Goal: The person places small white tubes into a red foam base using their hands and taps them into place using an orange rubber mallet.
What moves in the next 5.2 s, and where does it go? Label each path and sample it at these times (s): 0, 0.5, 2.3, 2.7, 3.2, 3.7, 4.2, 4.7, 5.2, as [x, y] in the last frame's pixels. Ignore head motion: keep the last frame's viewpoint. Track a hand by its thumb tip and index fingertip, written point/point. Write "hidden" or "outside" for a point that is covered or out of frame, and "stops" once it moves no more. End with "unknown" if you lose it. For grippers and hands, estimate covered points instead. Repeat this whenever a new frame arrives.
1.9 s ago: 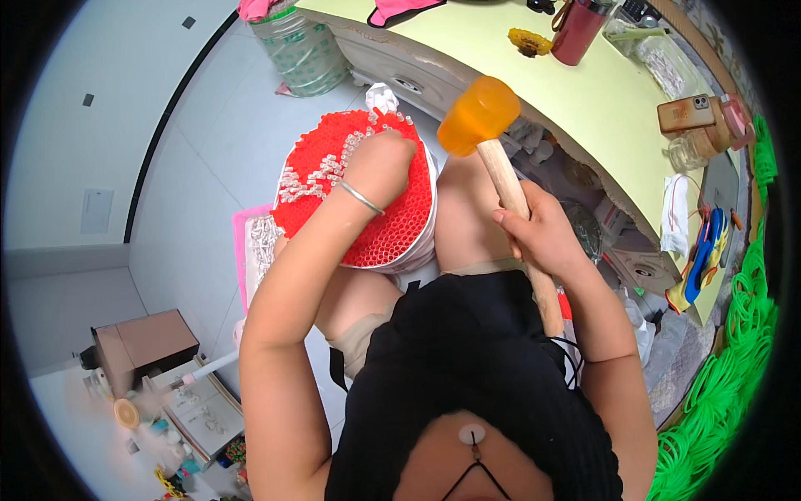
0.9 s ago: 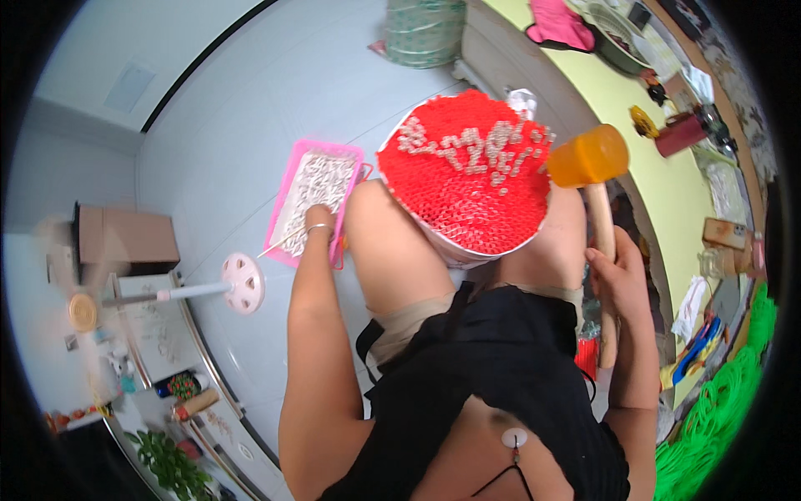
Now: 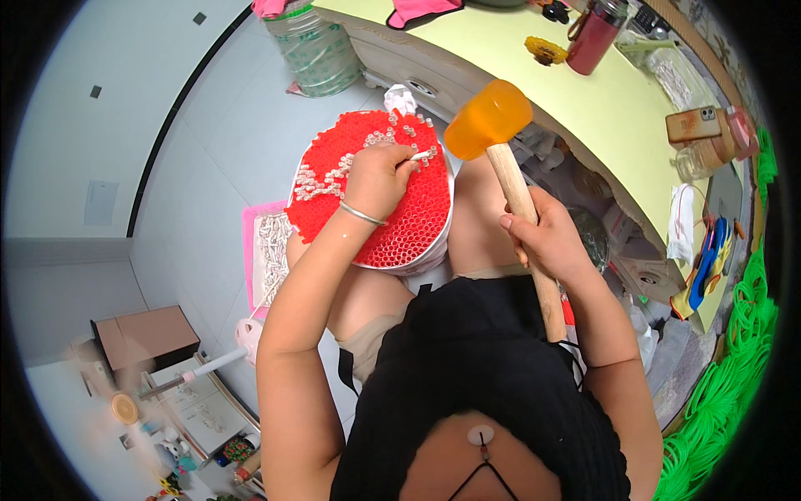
orange rubber mallet with wooden handle: [511, 178] [516, 180] [513, 182] [513, 184] [504, 182] [466, 170] [469, 172] [502, 173] [501, 176]
small white tube: [421, 155] [435, 163] hidden hidden hidden hidden hidden hidden hidden
left hand: [410, 162]/[412, 153] [421, 167]/[418, 167] [399, 165]/[401, 158] [402, 164]/[403, 161] [402, 162]/[407, 160] [293, 172]/[294, 169] [280, 258]/[281, 257] [302, 255]/[298, 255] [290, 212]/[289, 209]
right hand: [503, 218]/[510, 212] [508, 224]/[515, 217] [505, 232]/[507, 221] [508, 230]/[509, 222] [498, 229]/[501, 220] [474, 207]/[480, 185] [473, 215]/[482, 206] [495, 225]/[505, 210] [491, 222]/[498, 211]

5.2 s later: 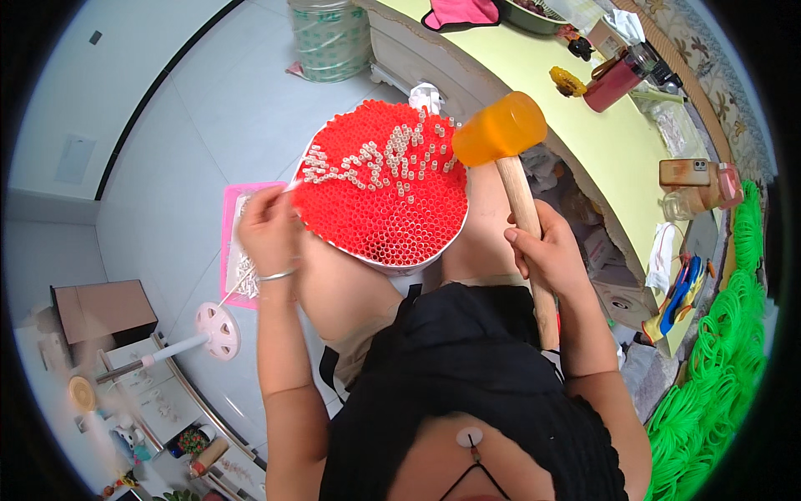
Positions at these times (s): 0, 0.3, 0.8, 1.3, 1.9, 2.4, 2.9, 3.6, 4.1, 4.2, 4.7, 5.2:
orange rubber mallet with wooden handle: [518, 189] [510, 184] [496, 190] [503, 162] [538, 195] [539, 209] [534, 210] [495, 184] [526, 190] [529, 190] [518, 200] [511, 207]
small white tube: [290, 187] [422, 160] [424, 163] [421, 166] hidden hidden hidden hidden hidden hidden hidden hidden
left hand: [284, 197]/[283, 194] [417, 167]/[414, 164] [419, 168]/[419, 165] [420, 169]/[417, 171] [433, 167]/[434, 163] [414, 160]/[411, 157] [415, 163]/[418, 163] [276, 178]/[277, 177] [267, 270]/[264, 265] [264, 268]/[262, 265] [230, 233]/[227, 235] [414, 177]/[408, 182]
right hand: [505, 232]/[510, 222] [503, 230]/[509, 224] [498, 236]/[508, 231] [498, 210]/[514, 206] [526, 227]/[531, 228] [529, 239]/[531, 241] [523, 247]/[525, 244] [492, 217]/[500, 187] [509, 231]/[518, 221] [513, 234]/[522, 224] [509, 242]/[512, 234] [503, 249]/[502, 238]

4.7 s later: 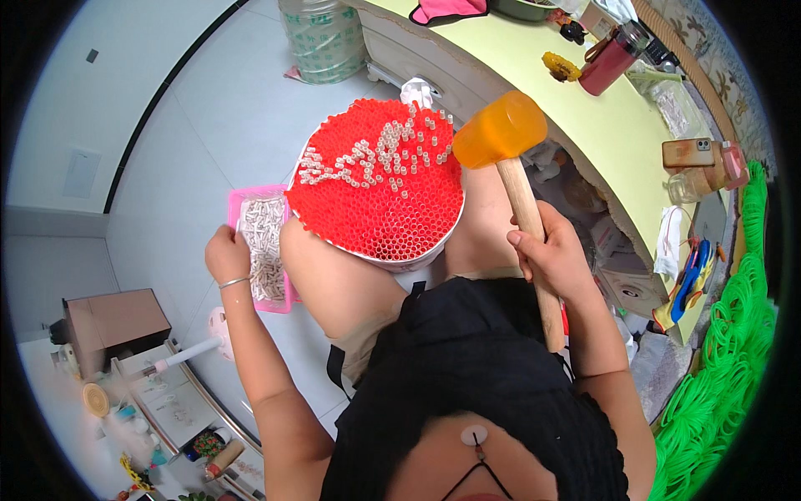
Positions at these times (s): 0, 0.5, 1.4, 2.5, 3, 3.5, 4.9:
orange rubber mallet with wooden handle: [518, 190] [512, 198] [507, 177] [489, 192] [493, 172] [484, 184] [528, 225]
small white tube: hidden [422, 160] [416, 164] [375, 195] [361, 213] [366, 224] hidden
left hand: [240, 233]/[237, 235] [414, 171]/[408, 176] [402, 173]/[400, 174] [371, 205]/[366, 194] [365, 222]/[356, 224] [366, 229]/[359, 232] [433, 187]/[435, 182]
right hand: [510, 233]/[514, 225] [505, 240]/[505, 229] [501, 219]/[509, 209] [484, 215]/[486, 224] [483, 214]/[491, 212] [488, 221]/[512, 213] [522, 265]/[524, 256]

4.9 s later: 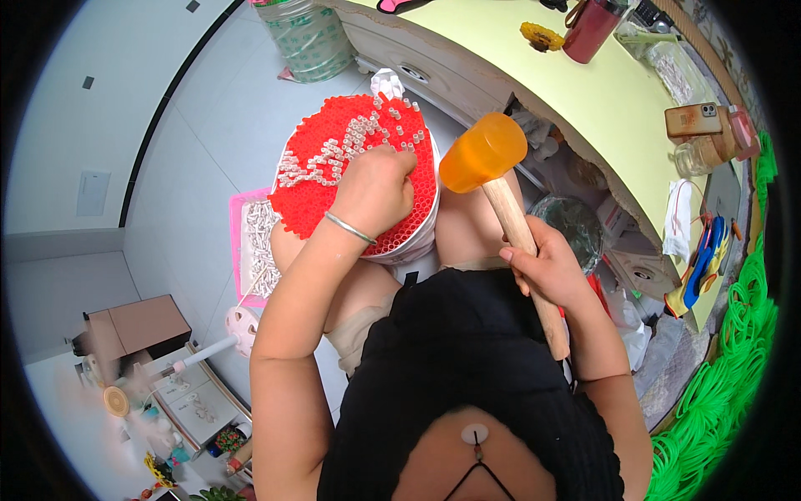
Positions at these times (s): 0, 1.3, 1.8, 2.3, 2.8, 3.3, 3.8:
orange rubber mallet with wooden handle: [507, 210] [494, 214] [495, 216] [494, 215] [487, 181] [469, 206] [500, 192]
left hand: [403, 178]/[403, 173] [398, 177]/[399, 171] [399, 177]/[395, 171] [405, 175]/[404, 170] [370, 183]/[366, 160] [249, 247]/[252, 250] [284, 244]/[282, 245]
right hand: [501, 254]/[505, 243] [489, 254]/[496, 252] [488, 255]/[497, 252] [488, 258]/[495, 251] [480, 245]/[491, 234] [478, 241]/[489, 225] [496, 247]/[501, 230]

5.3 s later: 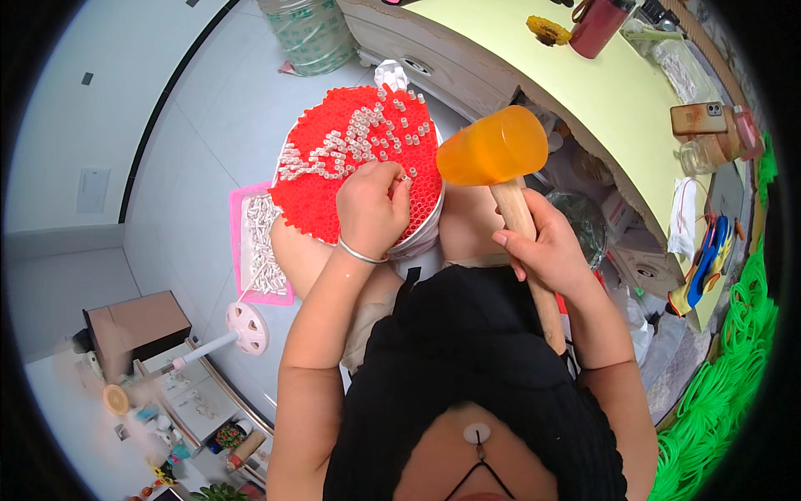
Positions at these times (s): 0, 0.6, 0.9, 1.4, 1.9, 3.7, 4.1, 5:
orange rubber mallet with wooden handle: [516, 213] [511, 214] [503, 215] [500, 217] [503, 217] [520, 222] [525, 222] [521, 197]
left hand: [403, 181]/[400, 179] [408, 181]/[403, 178] [413, 181]/[409, 175] [327, 196]/[319, 189] [302, 213]/[300, 210] [406, 175]/[413, 168] [410, 179]/[419, 174] [275, 260]/[274, 256]
right hand: [496, 238]/[496, 210] [491, 239]/[493, 215] [485, 241]/[488, 216] [480, 244]/[480, 205] [478, 246]/[486, 215] [501, 243]/[503, 225] [508, 240]/[507, 222] [495, 219]/[501, 198]

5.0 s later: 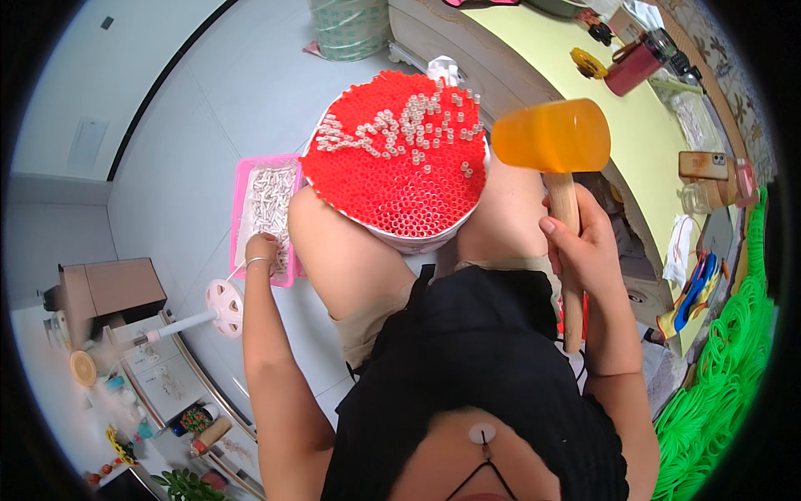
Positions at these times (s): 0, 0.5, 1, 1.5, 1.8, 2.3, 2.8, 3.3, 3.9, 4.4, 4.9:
orange rubber mallet with wooden handle: [563, 203] [553, 208] [547, 212] [547, 210] [552, 213] [534, 177] [546, 174] [541, 196] [543, 196] [540, 197] [530, 195]
small white tube: hidden hidden hidden hidden hidden hidden hidden hidden [254, 187] [441, 153] hidden
left hand: [272, 242]/[270, 238] [271, 248]/[269, 248] [237, 223]/[236, 226] [405, 136]/[408, 129] [431, 149]/[434, 146] [367, 123]/[363, 109] [286, 234]/[285, 235] [291, 236]/[290, 239] [260, 191]/[260, 191] [434, 152]/[432, 144] [437, 156]/[434, 144]
right hand: [540, 219]/[542, 202] [533, 227]/[536, 212] [528, 227]/[527, 209] [531, 227]/[530, 209] [535, 230]/[535, 213] [514, 198]/[513, 176] [525, 194]/[530, 180] [523, 213]/[523, 202] [527, 211]/[524, 199] [523, 214]/[523, 201] [515, 213]/[515, 201]

